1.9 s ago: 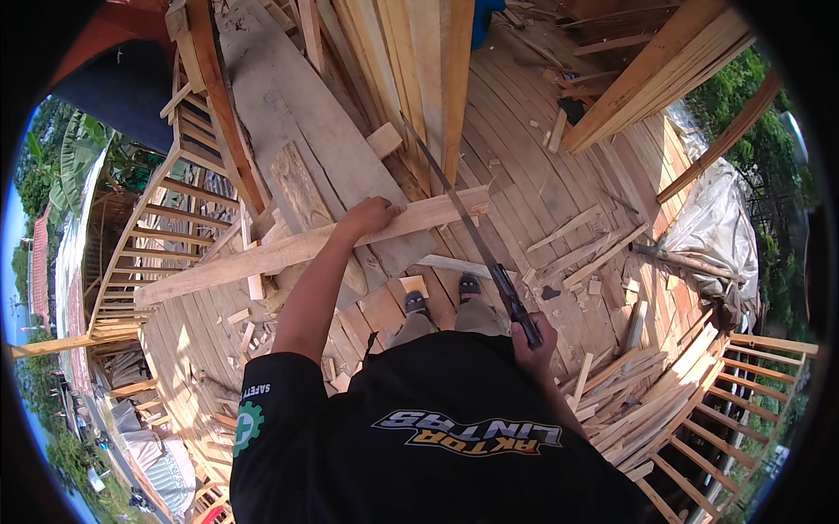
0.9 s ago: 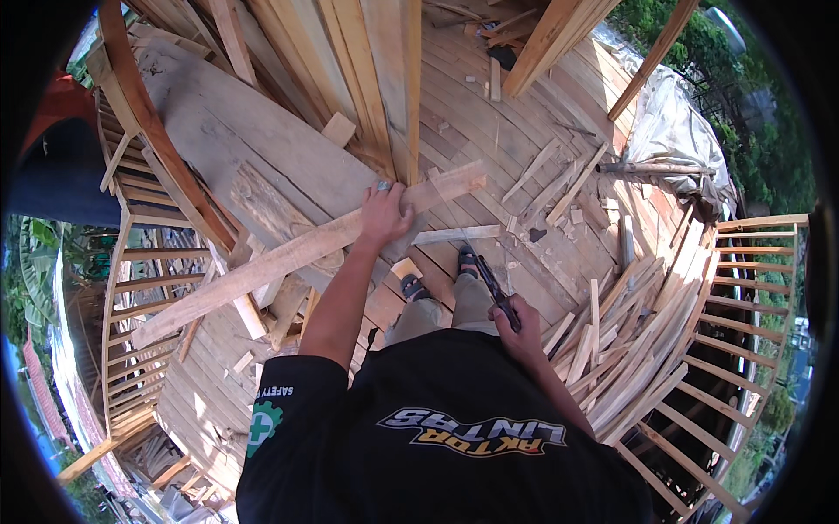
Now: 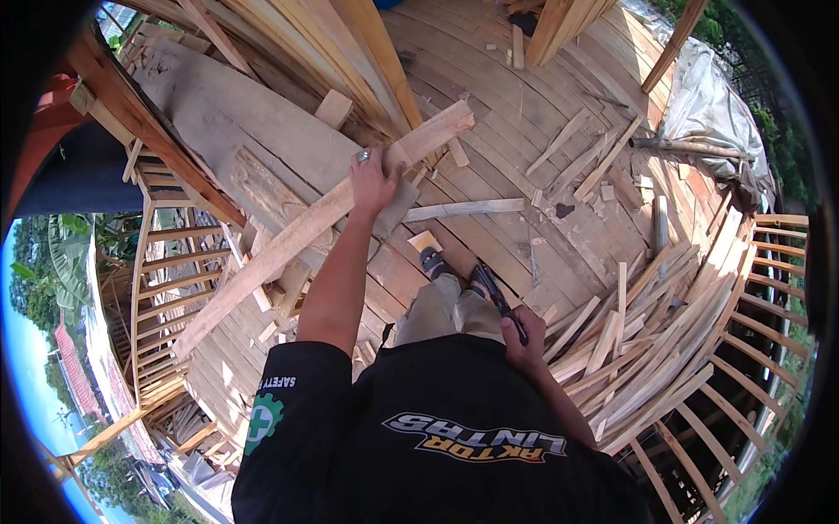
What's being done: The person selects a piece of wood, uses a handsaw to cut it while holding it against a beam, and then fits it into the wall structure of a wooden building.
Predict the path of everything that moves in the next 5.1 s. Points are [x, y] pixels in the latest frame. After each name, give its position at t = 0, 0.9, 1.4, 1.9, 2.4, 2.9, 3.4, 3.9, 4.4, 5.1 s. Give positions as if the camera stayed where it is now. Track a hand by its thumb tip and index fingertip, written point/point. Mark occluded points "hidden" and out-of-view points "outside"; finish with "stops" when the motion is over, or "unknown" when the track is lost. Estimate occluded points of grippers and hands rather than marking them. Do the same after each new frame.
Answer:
handsaw with dark handle: [465, 249] [470, 249] [473, 241] [473, 243] [470, 244] [468, 243] [470, 247] [468, 242] [457, 224] [467, 243]
right hand: [503, 319]/[513, 329] [512, 327]/[523, 335] [517, 323]/[524, 332] [518, 324]/[527, 333] [520, 323]/[529, 332] [522, 322]/[532, 332] [523, 324]/[534, 335] [519, 315]/[531, 326] [502, 297]/[515, 308] [509, 313]/[521, 322]

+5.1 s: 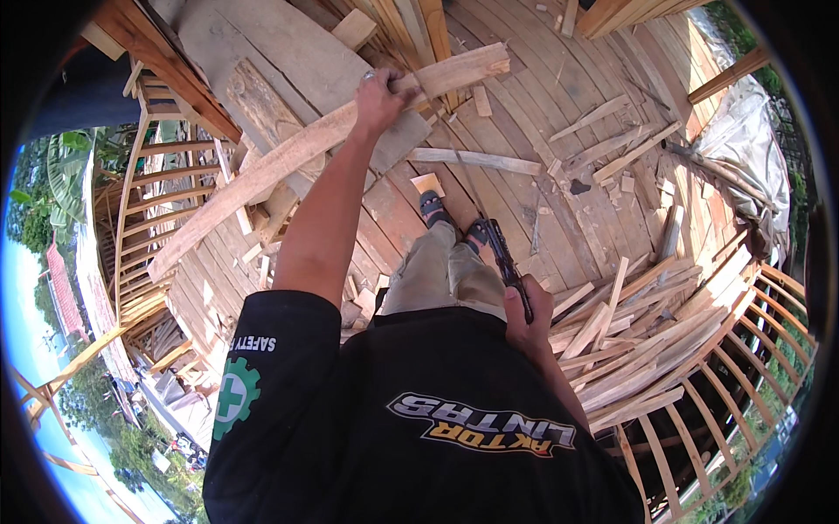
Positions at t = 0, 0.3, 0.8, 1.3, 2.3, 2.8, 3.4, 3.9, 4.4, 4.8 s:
handsaw with dark handle: [476, 198] [473, 198] [467, 170] [468, 189] [455, 150] [471, 191] [474, 214] [476, 205] [473, 200] [464, 179]
right hand: [506, 287]/[516, 300] [504, 286]/[513, 301] [499, 250]/[508, 268] [497, 277]/[505, 291] [474, 225]/[485, 239] [503, 276]/[511, 290] [504, 308]/[514, 320] [500, 300]/[508, 311] [498, 289]/[506, 303] [491, 260]/[498, 275]

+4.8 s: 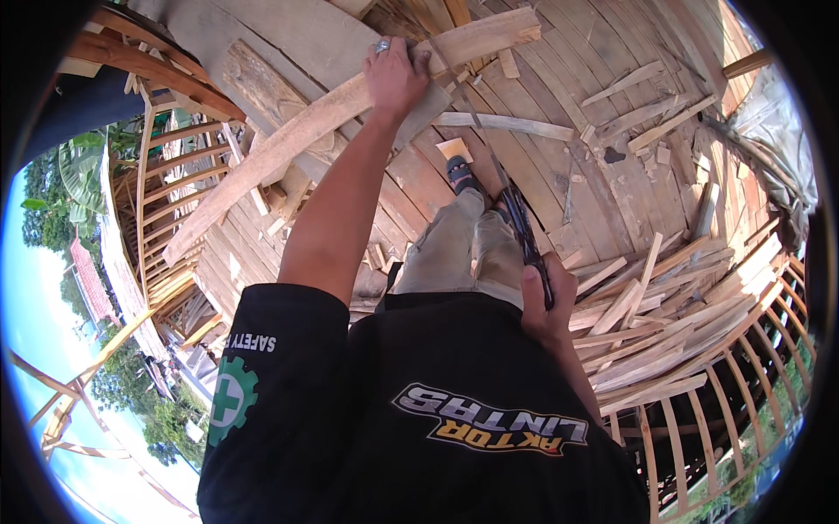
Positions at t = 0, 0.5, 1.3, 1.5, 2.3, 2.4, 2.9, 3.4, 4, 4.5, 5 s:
handsaw with dark handle: [493, 160] [498, 166] [506, 155] [504, 180] [489, 146] [475, 114] [472, 145] [468, 107] [490, 140] [469, 94] [456, 63]
left hand: [425, 54]/[408, 45] [425, 54]/[410, 49] [407, 39]/[394, 35] [423, 51]/[410, 47] [426, 54]/[417, 54] [426, 55]/[416, 55] [435, 71]/[424, 69] [417, 52]/[405, 53] [411, 39]/[400, 44] stops
right hand: [522, 254]/[530, 270] [532, 267]/[536, 284] [546, 256]/[555, 276] [540, 293]/[551, 309] [518, 247]/[528, 264] [500, 193]/[511, 212] [487, 231]/[497, 247] [499, 186]/[512, 203] [534, 234]/[546, 252] [507, 175]/[522, 193] [504, 141]/[522, 164]

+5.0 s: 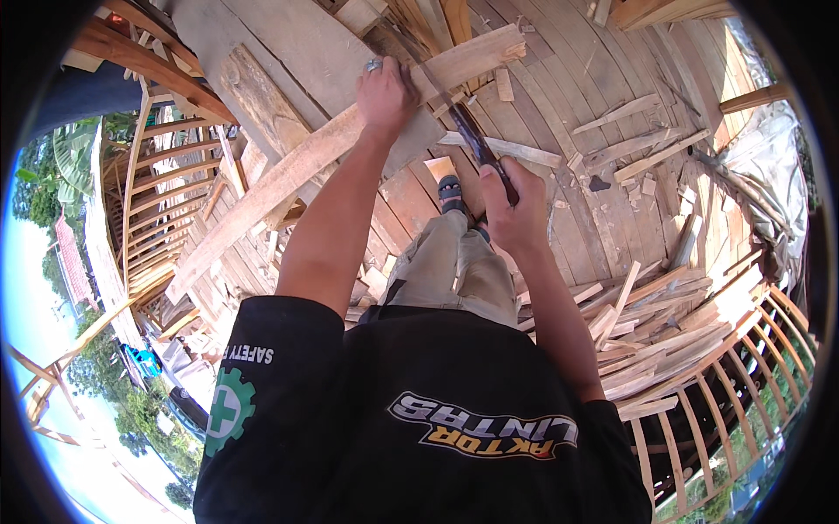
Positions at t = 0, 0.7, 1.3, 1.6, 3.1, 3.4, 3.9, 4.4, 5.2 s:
long wooden plank: [302, 162] [299, 166] [299, 164] [300, 166] [292, 172] [291, 164] [293, 169] [295, 166] [291, 180]
handsaw with dark handle: [451, 105] [508, 201] [500, 185] [493, 178] [501, 206] [472, 132] [478, 152] [553, 237] [575, 277]
left hand: [406, 68]/[396, 73] [401, 66]/[391, 71] [397, 69]/[388, 75] [390, 66]/[381, 73] [399, 70]/[390, 73] [404, 67]/[392, 71] [404, 64]/[393, 67] [413, 67]/[396, 65] [410, 89]/[389, 55]
right hand: [490, 186]/[504, 207] [544, 299]/[554, 313] [534, 284]/[542, 289] [517, 275]/[523, 276] [546, 300]/[550, 308] [515, 219]/[525, 238] [520, 221]/[529, 243] [615, 331]/[605, 348] [552, 334]/[558, 328]

